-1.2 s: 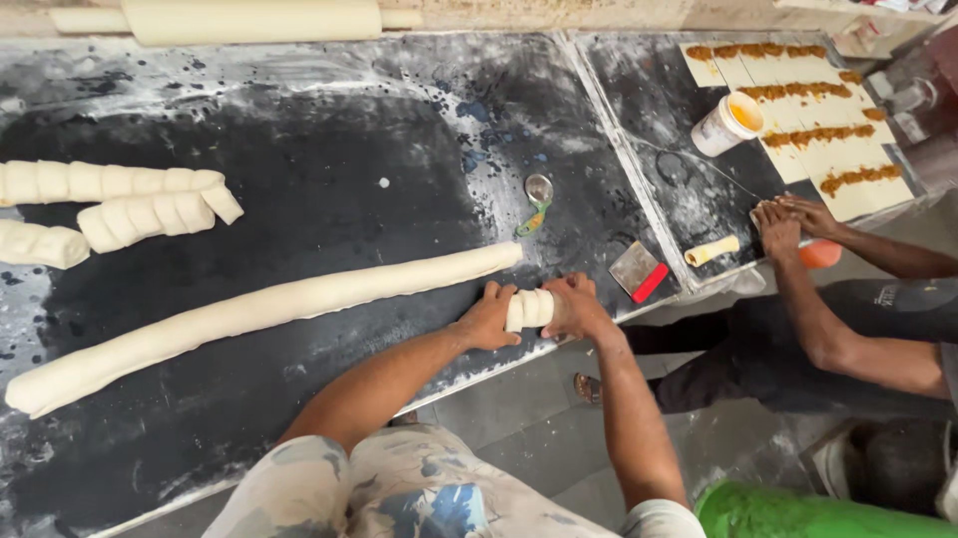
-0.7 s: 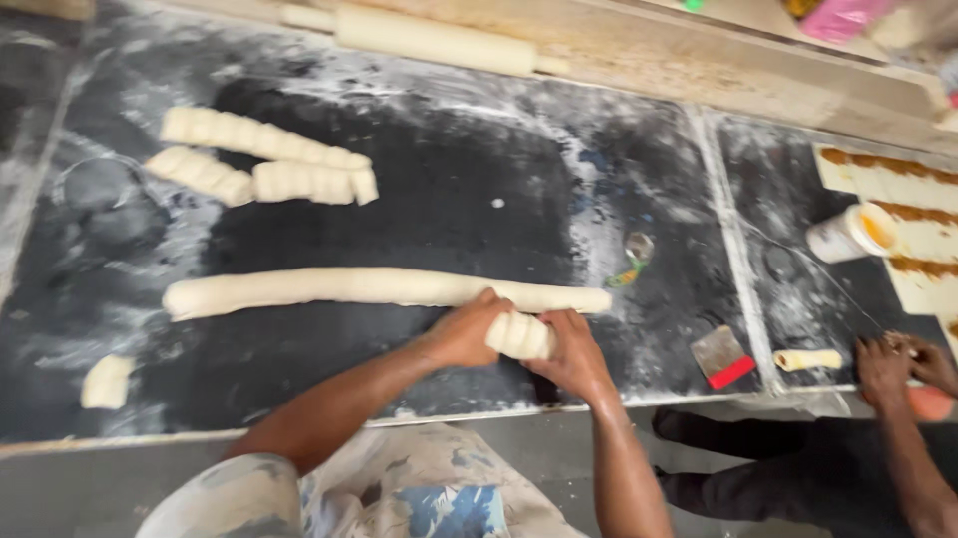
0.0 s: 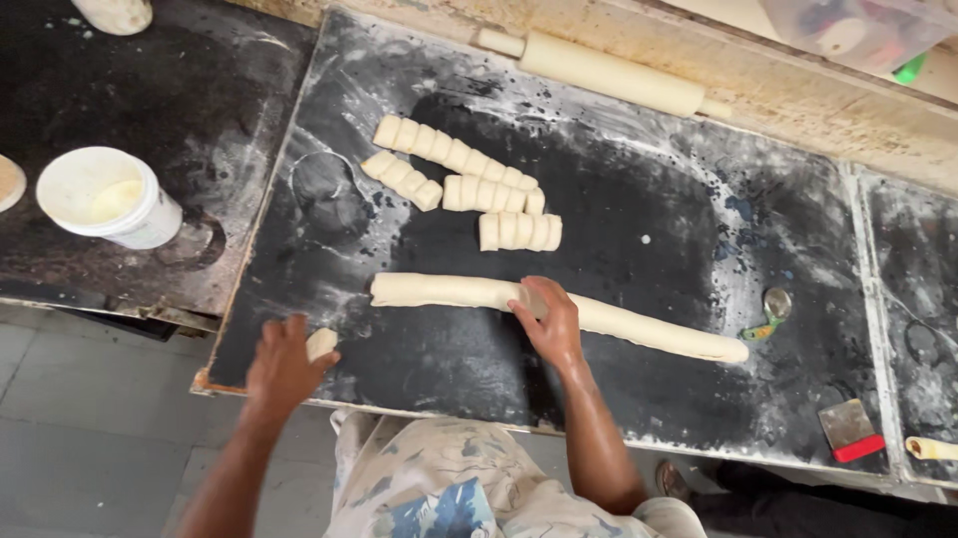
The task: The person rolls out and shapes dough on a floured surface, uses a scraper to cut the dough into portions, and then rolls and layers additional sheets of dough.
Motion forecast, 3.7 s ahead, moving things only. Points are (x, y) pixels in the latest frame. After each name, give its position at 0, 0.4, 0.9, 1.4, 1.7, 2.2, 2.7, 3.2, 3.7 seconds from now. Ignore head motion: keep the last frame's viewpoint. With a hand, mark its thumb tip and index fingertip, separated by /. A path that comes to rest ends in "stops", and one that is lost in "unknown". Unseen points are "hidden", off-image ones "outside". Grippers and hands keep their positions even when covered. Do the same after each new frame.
long dough log: (557, 306) (550, 301) (552, 309) (548, 343) (548, 299) (544, 359) (547, 320) (542, 313) (520, 363)
small dough end piece: (320, 345) (394, 245) (473, 218) stops
left hand: (342, 352)/(309, 315) (412, 258)/(392, 227) (472, 302)/(476, 267) (530, 374)/(524, 325) (537, 274)/(521, 237) (506, 375)/(498, 328) (476, 316)/(471, 279) (491, 288)/(476, 249) (465, 392)/(465, 346)
right hand: (512, 303)/(526, 280) (512, 320)/(527, 297) (577, 308)/(583, 281) (543, 371)/(564, 333) (561, 286)/(588, 254) (591, 385)/(609, 349) (624, 339)/(646, 309) (664, 317)/(686, 290) (651, 421)/(673, 393)

